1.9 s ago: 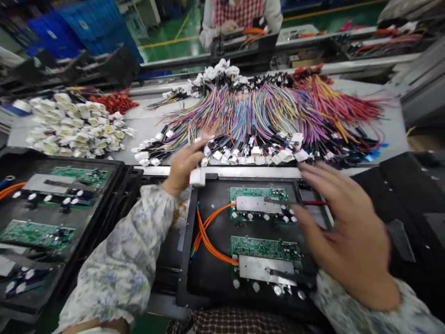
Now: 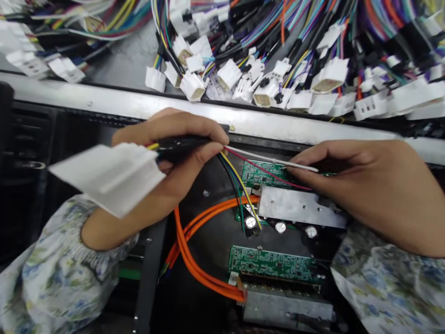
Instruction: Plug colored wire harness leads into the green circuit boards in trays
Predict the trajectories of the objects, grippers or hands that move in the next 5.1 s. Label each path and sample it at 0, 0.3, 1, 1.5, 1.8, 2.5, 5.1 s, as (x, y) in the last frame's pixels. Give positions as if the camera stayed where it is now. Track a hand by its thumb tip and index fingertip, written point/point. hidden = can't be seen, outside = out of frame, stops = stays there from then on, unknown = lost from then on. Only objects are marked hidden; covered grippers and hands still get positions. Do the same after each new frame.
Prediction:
wire harness with white and yellow six-pin connector: (174, 151) (171, 148) (174, 125) (184, 121) (186, 118) (180, 118) (200, 110)
left hand: (220, 143)/(224, 145) (220, 141)/(224, 144) (199, 126)/(207, 119) (205, 133)/(212, 118) stops
right hand: (285, 167)/(291, 173) (277, 172)/(288, 178) unknown

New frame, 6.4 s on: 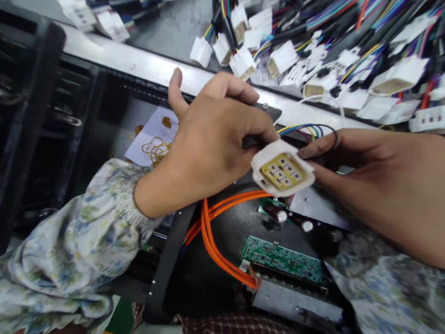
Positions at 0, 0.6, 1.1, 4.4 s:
wire harness with white and yellow six-pin connector: (285, 160) (277, 161) (260, 129) (220, 194)
left hand: (265, 147)/(266, 141) (270, 150)/(269, 143) (228, 162)/(240, 155) unknown
right hand: (301, 159)/(304, 166) (293, 167)/(296, 168) outside outside/(420, 215)

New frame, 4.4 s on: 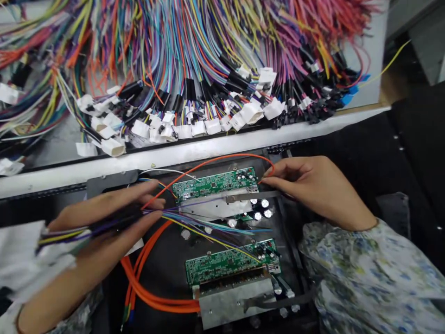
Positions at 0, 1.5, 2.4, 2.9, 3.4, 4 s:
multicolored wire harness with white and black connectors: (118, 223) (115, 193) (126, 211) (113, 214) (127, 200) (121, 203)
right hand: (258, 180)/(263, 181) (178, 188)/(175, 191) (182, 187)/(182, 192) (174, 198)/(177, 199) (205, 176)/(213, 175) (210, 185)/(208, 185)

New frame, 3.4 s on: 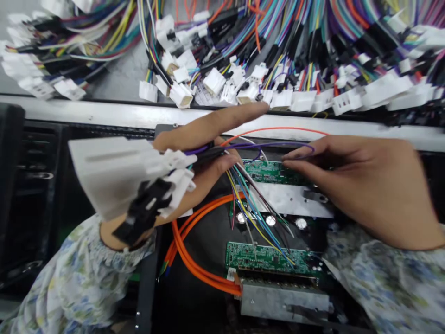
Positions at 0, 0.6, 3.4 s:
multicolored wire harness with white and black connectors: (195, 158) (185, 160) (179, 157)
left hand: (236, 155)/(258, 109) (232, 143)/(256, 141) (227, 141)/(253, 127)
right hand: (297, 158)/(297, 160) (284, 171)/(284, 170) (308, 162)/(309, 163)

